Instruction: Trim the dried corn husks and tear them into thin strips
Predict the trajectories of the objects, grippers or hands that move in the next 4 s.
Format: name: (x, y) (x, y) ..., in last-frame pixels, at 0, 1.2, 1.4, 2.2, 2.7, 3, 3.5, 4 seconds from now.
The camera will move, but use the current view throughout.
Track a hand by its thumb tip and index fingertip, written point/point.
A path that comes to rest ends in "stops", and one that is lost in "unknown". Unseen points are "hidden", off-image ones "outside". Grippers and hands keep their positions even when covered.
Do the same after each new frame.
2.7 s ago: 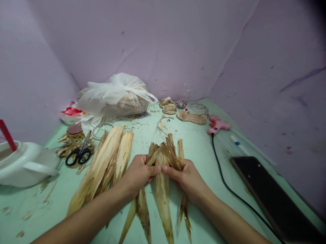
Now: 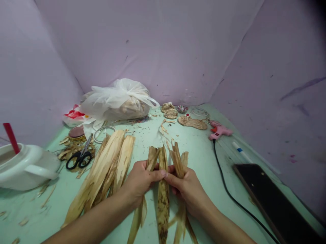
bundle of thin corn husk strips: (182, 190) (219, 181) (211, 178) (185, 187) (185, 190) (184, 192) stops
bunch of brownish corn husk pieces: (155, 190) (133, 180) (139, 181) (150, 186) (151, 189) (159, 193) (156, 190) (154, 189)
left hand: (170, 171)/(163, 169) (154, 158)/(147, 162) (159, 161)/(153, 164) (161, 161)/(167, 162) (162, 161)/(168, 164) (170, 164)/(177, 168) (170, 172)/(168, 169) (170, 173)/(168, 176)
right hand: (161, 173)/(167, 176) (206, 150)/(205, 148) (194, 157)/(192, 156) (166, 166)/(167, 168) (164, 169)/(169, 174) (162, 172)/(168, 180) (164, 170)/(167, 176) (163, 170)/(169, 177)

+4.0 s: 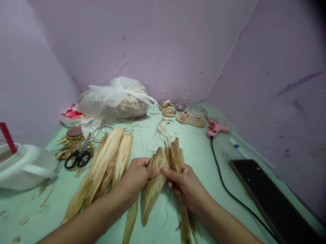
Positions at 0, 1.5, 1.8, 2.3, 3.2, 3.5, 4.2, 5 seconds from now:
bundle of thin corn husk strips: (181, 190) (180, 184) (180, 187) (180, 189) (184, 183) (176, 190) (181, 187) (191, 179)
bunch of brownish corn husk pieces: (152, 186) (151, 183) (154, 186) (157, 186) (143, 193) (150, 194) (160, 188) (145, 173)
left hand: (168, 170)/(166, 173) (164, 168)/(162, 166) (167, 173)/(163, 173) (169, 172)/(164, 175) (163, 162)/(161, 165) (160, 158)/(161, 155) (166, 171)/(160, 173) (147, 148)/(143, 152)
right hand: (161, 166)/(167, 174) (166, 164)/(167, 165) (162, 170)/(162, 168) (162, 171)/(163, 178) (172, 156)/(172, 165) (156, 177)/(157, 166) (162, 172)/(167, 171) (182, 157)/(187, 152)

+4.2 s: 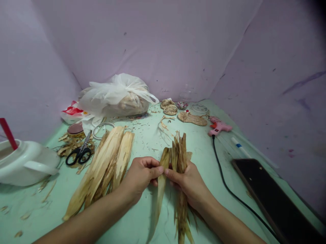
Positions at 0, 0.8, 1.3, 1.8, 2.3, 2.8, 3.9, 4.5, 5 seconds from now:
bundle of thin corn husk strips: (182, 186) (192, 178) (180, 181) (183, 181) (184, 181) (182, 184) stops
bunch of brownish corn husk pieces: (161, 186) (146, 171) (146, 184) hidden hidden hidden hidden hidden hidden
wide pale corn husk: (122, 163) (122, 163) (122, 163) (116, 173) (128, 175) (162, 191) (160, 194) (165, 201) (150, 197)
left hand: (167, 169)/(161, 171) (148, 146)/(145, 150) (161, 162)/(159, 166) (126, 154)/(121, 157) (139, 150)/(132, 157) (171, 166)/(165, 170) (169, 162)/(171, 177) (177, 183)/(168, 158) (155, 166)/(157, 162)
right hand: (163, 170)/(168, 169) (184, 155)/(188, 151) (171, 162)/(166, 155) (172, 155)/(172, 161) (170, 159)/(172, 163) (162, 167)/(166, 169) (170, 156)/(174, 165) (170, 163)/(169, 166) (169, 159)/(174, 168)

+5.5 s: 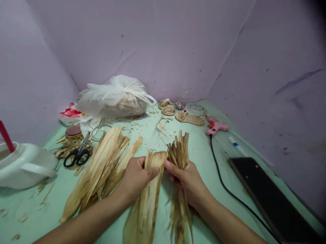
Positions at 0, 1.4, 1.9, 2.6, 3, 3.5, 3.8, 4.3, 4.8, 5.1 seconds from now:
bundle of thin corn husk strips: (179, 184) (177, 186) (178, 185) (178, 184) (216, 174) (180, 186) (178, 187) (186, 176) (243, 170) (179, 182)
wide pale corn husk: (148, 197) (153, 196) (150, 196) (154, 195) (141, 179) (146, 191) (152, 194) (151, 186) (138, 191) (154, 187)
left hand: (165, 169)/(164, 170) (169, 172)/(169, 172) (167, 171)/(163, 175) (166, 169)/(167, 169) (152, 155)/(143, 162) (158, 167)/(157, 160) (166, 174)/(165, 169) (157, 162)/(153, 162) (159, 166)/(153, 169) (163, 162)/(164, 159)
right hand: (164, 161)/(167, 166) (164, 174)/(167, 177) (159, 173)/(166, 177) (166, 173)/(168, 178) (210, 149)/(212, 154) (160, 165)/(165, 168) (158, 170)/(167, 175) (180, 155)/(177, 155) (226, 137)/(223, 154) (160, 166)/(165, 166)

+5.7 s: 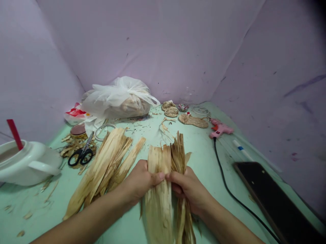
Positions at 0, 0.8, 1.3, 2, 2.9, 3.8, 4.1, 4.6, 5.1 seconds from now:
bundle of thin corn husk strips: (181, 186) (221, 173) (231, 174) (181, 181) (226, 169) (183, 186) (181, 183) (196, 175) (184, 179)
wide pale corn husk: (159, 194) (150, 176) (150, 183) (161, 187) (143, 180) (163, 190) (161, 188) (139, 162) hidden
left hand: (173, 177)/(174, 178) (158, 158)/(154, 159) (162, 162)/(156, 167) (168, 176)/(164, 177) (163, 164)/(156, 168) (167, 171)/(162, 177) (172, 170)/(169, 178) (141, 142)/(139, 143) (157, 167)/(155, 169)
right hand: (166, 175)/(175, 182) (223, 152)/(225, 154) (227, 154)/(221, 158) (162, 169)/(171, 175) (226, 138)/(226, 138) (161, 171)/(168, 176) (162, 169)/(169, 178) (186, 150)/(188, 152) (175, 157)/(174, 166)

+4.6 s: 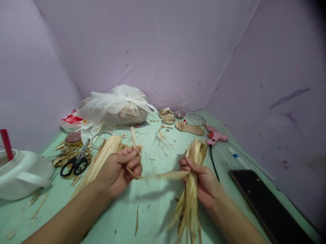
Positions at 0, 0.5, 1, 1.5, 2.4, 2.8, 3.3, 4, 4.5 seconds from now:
bundle of thin corn husk strips: (193, 186) (181, 190) (182, 188) (181, 192) (177, 192) (178, 190) (178, 196) (190, 189) (179, 193)
folded tan corn husk: (128, 162) (128, 162) (131, 182) (160, 199) (152, 202) (153, 199) (150, 205) (144, 197) (150, 202)
left hand: (138, 152)/(136, 153) (154, 177)/(152, 179) (140, 166)/(144, 159) (167, 183)/(165, 184) (165, 186)/(168, 183) (166, 181)/(169, 189) (168, 185)/(169, 186) (160, 178)/(154, 178) (172, 188)/(168, 183)
right hand: (183, 159)/(185, 161) (172, 167)/(171, 176) (171, 170)/(174, 177) (164, 174)/(172, 189) (162, 179)/(172, 188) (162, 177)/(173, 190) (160, 181)/(167, 187) (186, 165)/(185, 168) (162, 182)/(165, 184)

